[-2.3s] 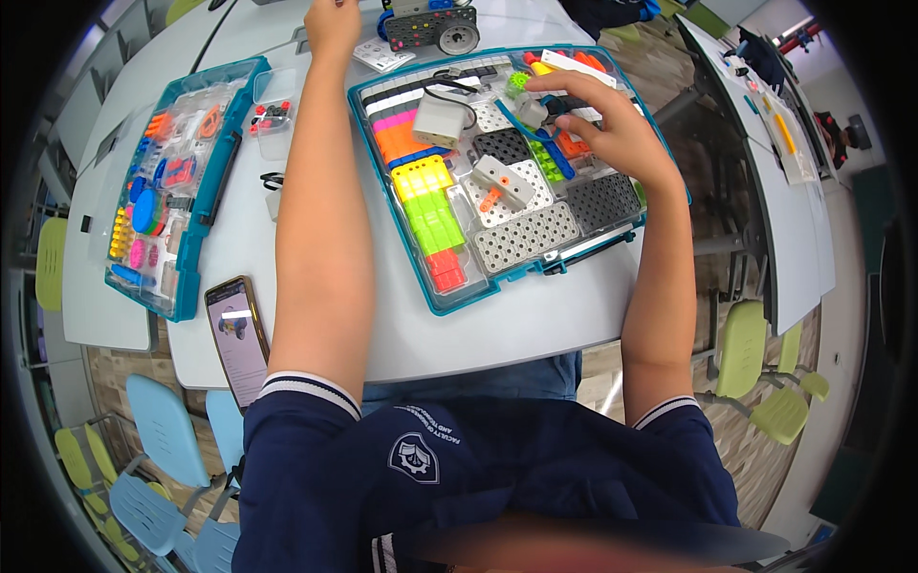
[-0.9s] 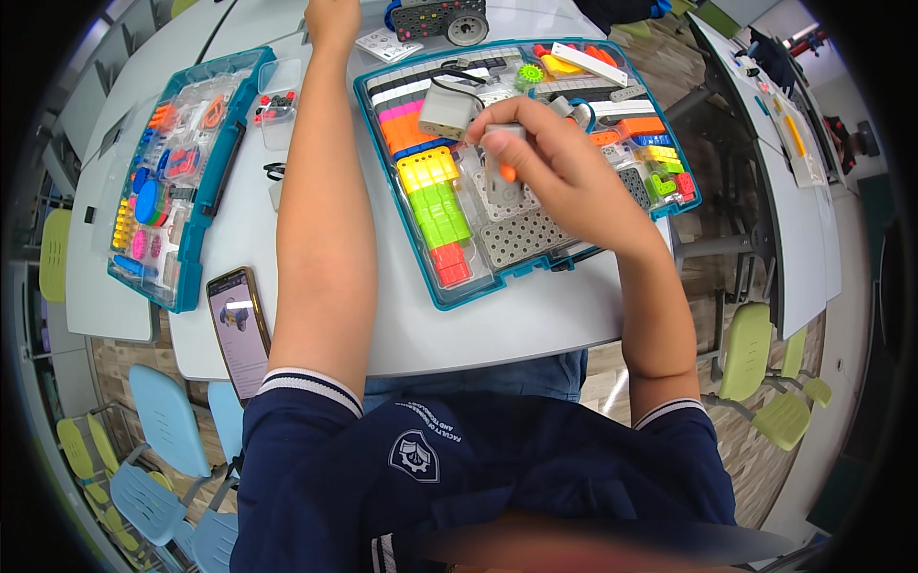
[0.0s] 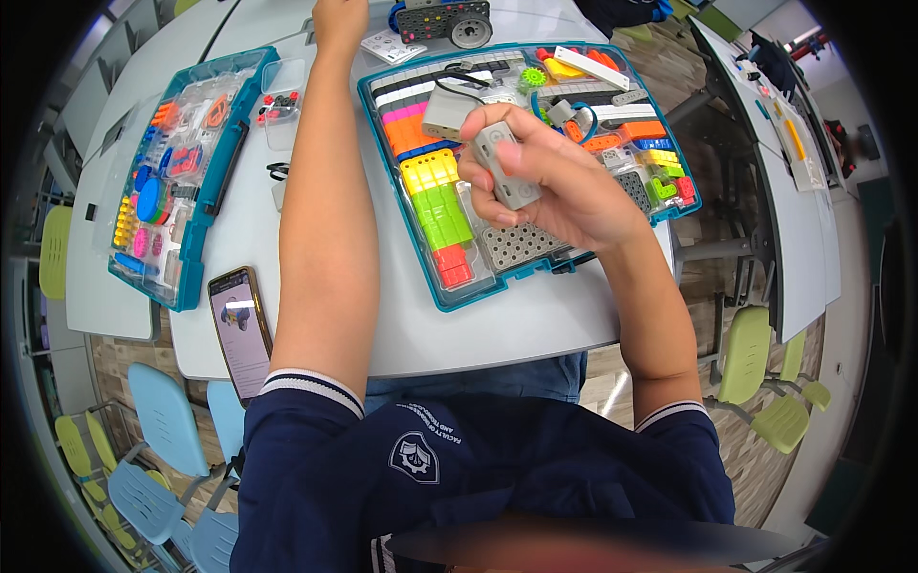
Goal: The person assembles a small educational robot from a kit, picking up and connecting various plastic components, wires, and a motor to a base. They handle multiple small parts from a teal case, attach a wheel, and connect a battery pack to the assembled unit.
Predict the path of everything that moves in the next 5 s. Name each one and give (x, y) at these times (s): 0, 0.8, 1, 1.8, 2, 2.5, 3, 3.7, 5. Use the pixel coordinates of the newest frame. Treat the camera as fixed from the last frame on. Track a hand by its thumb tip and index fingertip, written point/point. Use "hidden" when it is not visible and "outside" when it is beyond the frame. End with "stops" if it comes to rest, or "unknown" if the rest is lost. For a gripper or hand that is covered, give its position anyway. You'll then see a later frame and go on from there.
wheeled robot assembly: (442, 20) (442, 20) (442, 20) (444, 17) (433, 17) (420, 5) (430, 5) (434, 2) outside
left hand: outside outside outside (421, 30)/(392, 17) (408, 19)/(389, 12) (391, 1)/outside outside outside outside
right hand: (493, 151)/(459, 138) (486, 179)/(452, 141) (485, 181)/(452, 142) (481, 170)/(446, 152) (477, 173)/(444, 160) (479, 168)/(447, 161) (475, 161)/(450, 156) (476, 179)/(453, 163) (489, 190)/(453, 147)

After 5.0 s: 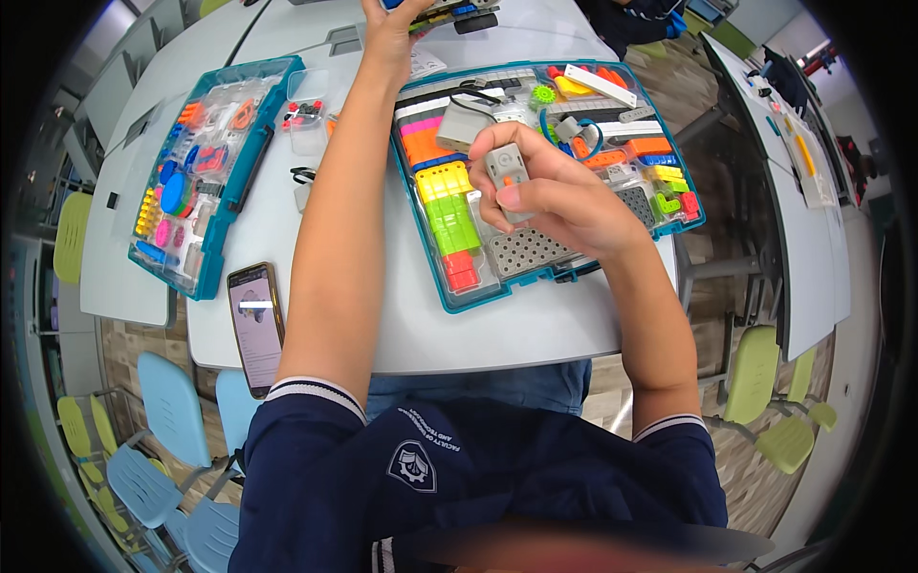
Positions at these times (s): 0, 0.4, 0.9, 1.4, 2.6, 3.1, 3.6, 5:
wheeled robot assembly: (450, 11) (438, 9) (436, 12) (436, 13) (438, 16) (438, 9) (429, 3) (422, 12)
long gray module with orange pegs: (511, 180) (509, 175) (508, 179) (522, 161) (501, 172) (499, 165) stops
small gray wired sensor: hidden hidden hidden hidden hidden hidden (483, 11) (522, 39)
left hand: outside outside outside outside outside outside (441, 0)/outside outside
right hand: (494, 192)/(464, 152) (493, 188)/(464, 149) (494, 187)/(465, 155) (509, 133)/(488, 142) (477, 197)/(487, 166) (489, 193)/(492, 145) (487, 18)/(514, 27) (508, 45)/(535, 37)

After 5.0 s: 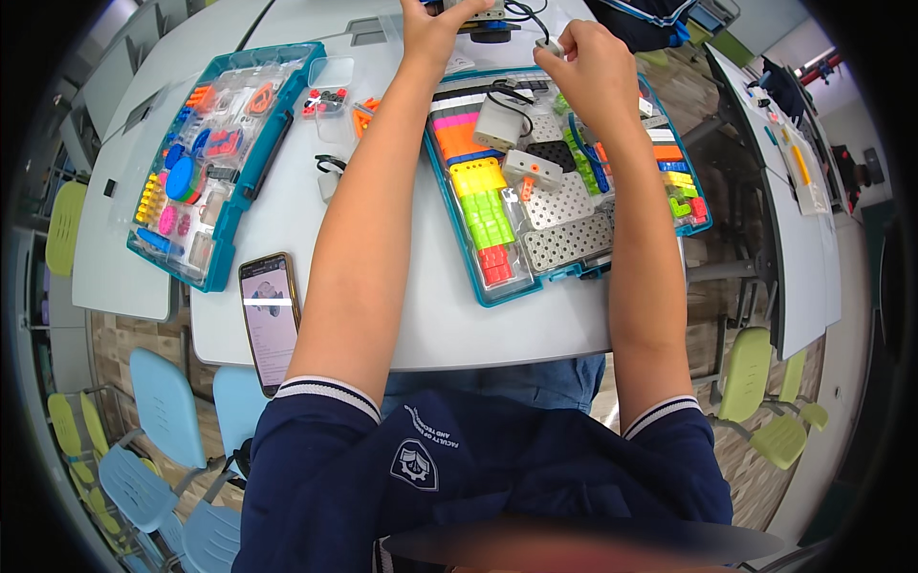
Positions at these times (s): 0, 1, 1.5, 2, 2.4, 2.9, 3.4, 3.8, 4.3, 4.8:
small gray wired sensor: (551, 49) (544, 46) (556, 31) (564, 27) (561, 28) (554, 36) (542, 50) (556, 46) (553, 36) (563, 32)
right hand: (537, 54)/(562, 48) (496, 54)/(531, 40) (570, 12)/(523, 17) (581, 16)/(533, 15) (579, 19)/(545, 27) (570, 21)/(539, 27) (542, 44)/(511, 30) (541, 50)/(522, 20) (567, 25)/(537, 18) (579, 24)/(543, 14)

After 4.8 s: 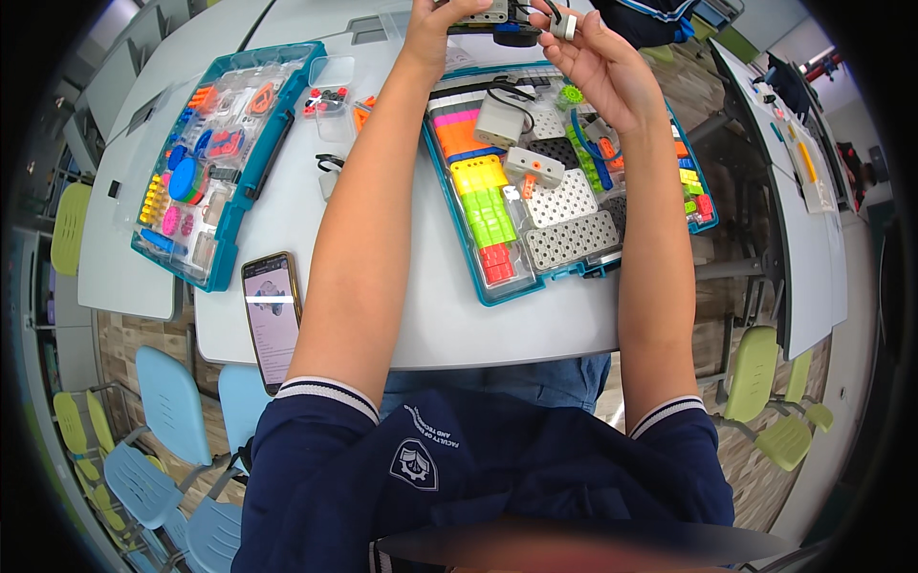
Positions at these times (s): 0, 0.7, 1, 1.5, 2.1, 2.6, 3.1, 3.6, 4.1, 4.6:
wheeled robot assembly: (493, 14) (491, 16) (491, 16) (495, 19) (496, 17) (498, 33) (496, 38) (491, 36) (493, 40) hidden
long gray module with orange pegs: (534, 168) (534, 168) (534, 168) (534, 168) (534, 168) (534, 168) (534, 168) (530, 163) (540, 147) (648, 129)
small gray wired sensor: (564, 27) (558, 38) (557, 39) (565, 35) (563, 39) (567, 39) (547, 40) (528, 35) hidden hidden
left hand: (474, 4)/outside (475, 5)/outside (479, 6)/outside (486, 11)/outside (498, 16)/outside (487, 7)/outside (478, 1)/outside outside stops
right hand: (580, 18)/(544, 9) (562, 23)/(532, 18) (562, 23)/(534, 21) (566, 21)/(540, 18) (572, 25)/(545, 21) (565, 30)/(547, 27) (569, 26)/(542, 25) (539, 169)/(540, 129) (558, 159)/(527, 123) (664, 111)/(616, 84)

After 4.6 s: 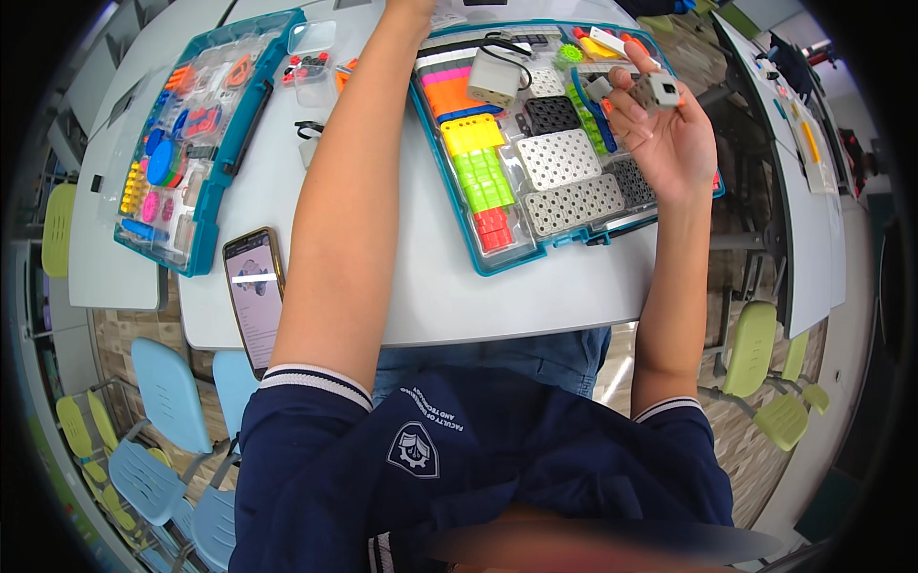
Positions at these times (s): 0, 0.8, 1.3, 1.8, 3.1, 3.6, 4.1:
long gray module with orange pegs: (654, 92) (624, 121) (632, 119) (620, 117) (637, 89) (636, 90) (621, 88)
right hand: (671, 74)/(619, 43) (649, 64)/(583, 93) (654, 63)/(593, 102) (646, 61)/(586, 94) (696, 99)/(619, 38) (666, 92)/(615, 46) (657, 85)/(600, 48)

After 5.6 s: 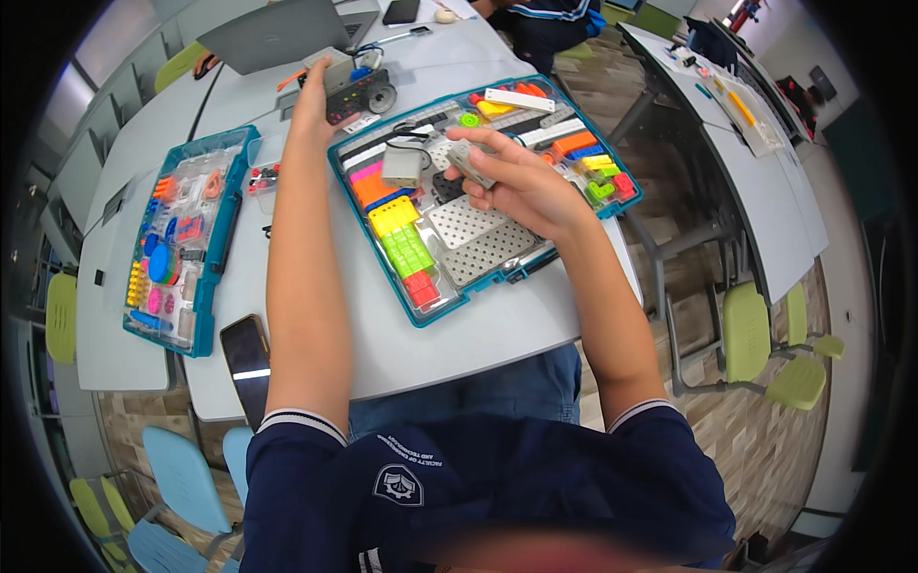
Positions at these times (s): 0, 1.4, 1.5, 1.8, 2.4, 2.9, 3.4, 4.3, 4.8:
long gray module with orange pegs: (472, 163) (498, 132) (498, 132) (516, 117) (506, 117) (498, 131) (494, 133) (496, 120) (497, 129)
gray motor with black cable: (403, 165) (418, 148) (419, 147) (423, 150) (420, 155) (435, 167) (442, 164) (439, 171) (439, 173)
left hand: (328, 53)/(338, 68) (422, 146)/(414, 133) (423, 146)/(417, 134) (441, 137)/(433, 130) (453, 135)/(442, 122) (462, 136)/(456, 130) (456, 139)/(455, 129) (464, 129)/(458, 119) (465, 126)/(455, 119)
right hand: (473, 150)/(447, 134) (524, 102)/(483, 109) (523, 104)/(483, 110) (549, 92)/(498, 102) (505, 109)/(497, 114) (499, 107)/(504, 131) (493, 110)/(491, 140) (510, 100)/(490, 123) (517, 98)/(490, 130)

